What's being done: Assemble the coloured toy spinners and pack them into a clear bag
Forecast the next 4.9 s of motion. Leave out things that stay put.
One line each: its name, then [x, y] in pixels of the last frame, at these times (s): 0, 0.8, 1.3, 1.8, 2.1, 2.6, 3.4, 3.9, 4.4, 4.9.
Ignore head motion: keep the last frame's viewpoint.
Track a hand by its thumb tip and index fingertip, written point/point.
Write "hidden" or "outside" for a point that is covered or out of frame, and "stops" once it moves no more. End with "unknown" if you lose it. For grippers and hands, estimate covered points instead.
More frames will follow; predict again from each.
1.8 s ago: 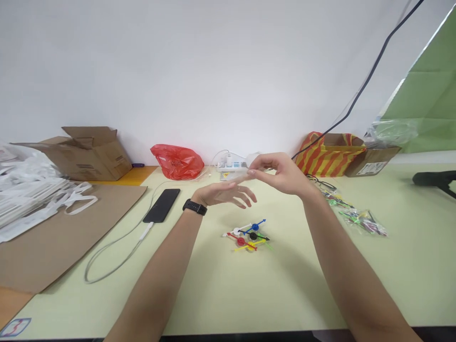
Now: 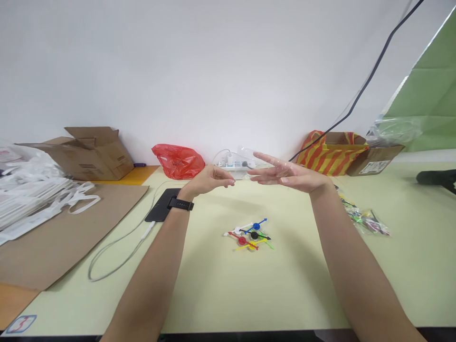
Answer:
clear plastic bag: [249, 166] [248, 164] [250, 170] [243, 178] [230, 182] [225, 184] [237, 182] [229, 184] [228, 185] [242, 186]
blue toy spinner: [256, 226] [256, 226] [256, 226] [256, 226] [256, 226] [255, 223] [258, 169] [231, 190] [230, 192] [243, 195]
white toy spinner: [237, 230] [237, 230] [237, 230] [237, 230] [237, 230] [237, 230] [237, 230] [237, 230] [237, 212] [248, 181]
left hand: [235, 183]/[235, 185] [236, 179]/[236, 180] [265, 201]/[263, 158] [249, 202]/[248, 170] [233, 196]/[228, 171] [230, 198]/[225, 174] [242, 199]/[241, 173] [234, 194]/[236, 170] [233, 197]/[235, 172] [244, 201]/[252, 174]
right hand: [280, 182]/[255, 154] [274, 157]/[256, 153] [253, 163]/[239, 175] [246, 169]/[242, 175] [247, 191]/[250, 191] [251, 226]/[249, 222] [261, 160]/[266, 161] [256, 189]/[256, 190] [249, 212]/[250, 212] [258, 179]/[257, 182]

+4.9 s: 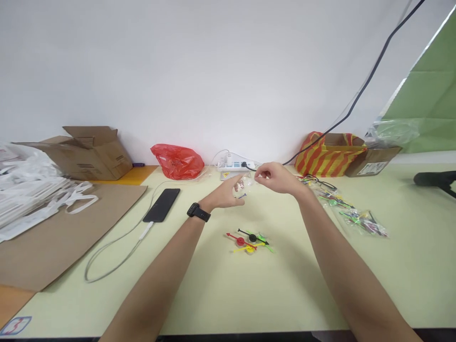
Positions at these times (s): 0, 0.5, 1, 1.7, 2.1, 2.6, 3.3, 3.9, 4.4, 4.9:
clear plastic bag: [242, 186] [228, 188] [228, 189] [230, 188] [236, 187] [227, 190] [228, 191] [237, 184] [223, 183] [229, 190]
blue toy spinner: [242, 196] [231, 194] [227, 198] [220, 204] [229, 202] [222, 202] [222, 206] [224, 199] [225, 194] [231, 201]
black toy spinner: [252, 237] [252, 237] [255, 237] [252, 174] [239, 181] hidden hidden hidden hidden hidden
green toy spinner: [263, 240] [263, 240] [263, 240] [263, 240] [263, 240] [263, 240] [259, 175] [234, 187] [218, 178] [220, 186]
left hand: [244, 202]/[252, 174] [231, 197]/[236, 173] [231, 199]/[236, 175] [235, 198]/[240, 174] [241, 197]/[247, 172] [233, 196]/[238, 175] [234, 200]/[239, 178] [238, 194]/[243, 169] [228, 181]/[221, 160] [240, 187]/[226, 163]
right hand: [258, 179]/[257, 182] [251, 207]/[252, 206] [252, 238]/[247, 235] [262, 169]/[259, 165] [247, 173]/[244, 174] [260, 228]/[259, 217] [261, 181]/[261, 177] [245, 177]/[246, 180] [246, 221]/[245, 217] [232, 247]/[224, 244]

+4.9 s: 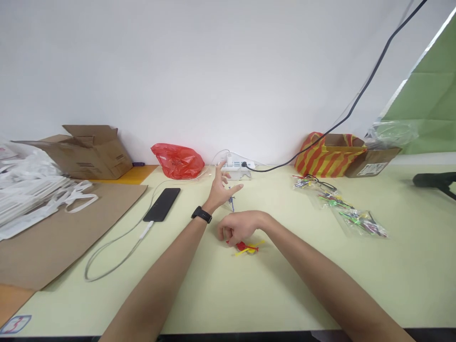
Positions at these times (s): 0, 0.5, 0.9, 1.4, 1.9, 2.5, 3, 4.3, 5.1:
clear plastic bag: [229, 190] [225, 195] [245, 193] [245, 195] [245, 196] [245, 191] [245, 196] [238, 197] [238, 196]
blue toy spinner: [231, 200] [228, 201] [251, 202] [251, 203] [250, 204] [250, 197] [250, 203] [242, 201] [242, 200]
green toy spinner: [221, 186] [223, 197] [245, 200] [245, 200] [244, 202] [244, 197] [243, 203] [236, 201] [236, 201]
red toy spinner: [241, 246] [240, 191] [258, 164] [250, 185] [253, 191] [250, 184] [250, 187] [235, 204] [234, 203]
yellow toy spinner: [252, 250] [252, 250] [252, 250] [252, 250] [252, 250] [252, 250] [252, 250] [251, 246] [242, 186]
left hand: [240, 187]/[226, 163] [227, 188]/[226, 186] [252, 192]/[249, 191] [242, 192]/[238, 192] [242, 190]/[239, 191] [238, 184]/[235, 185] [242, 189]/[240, 191] [234, 188]/[232, 189] [233, 186]/[233, 189]
right hand: [232, 247]/[224, 244] [242, 180]/[241, 178] [263, 156]/[264, 155] [252, 181]/[248, 185] [253, 185]/[253, 192] [256, 182]/[246, 179] [254, 184]/[252, 188] [243, 265]/[243, 250] [240, 178]/[239, 179]

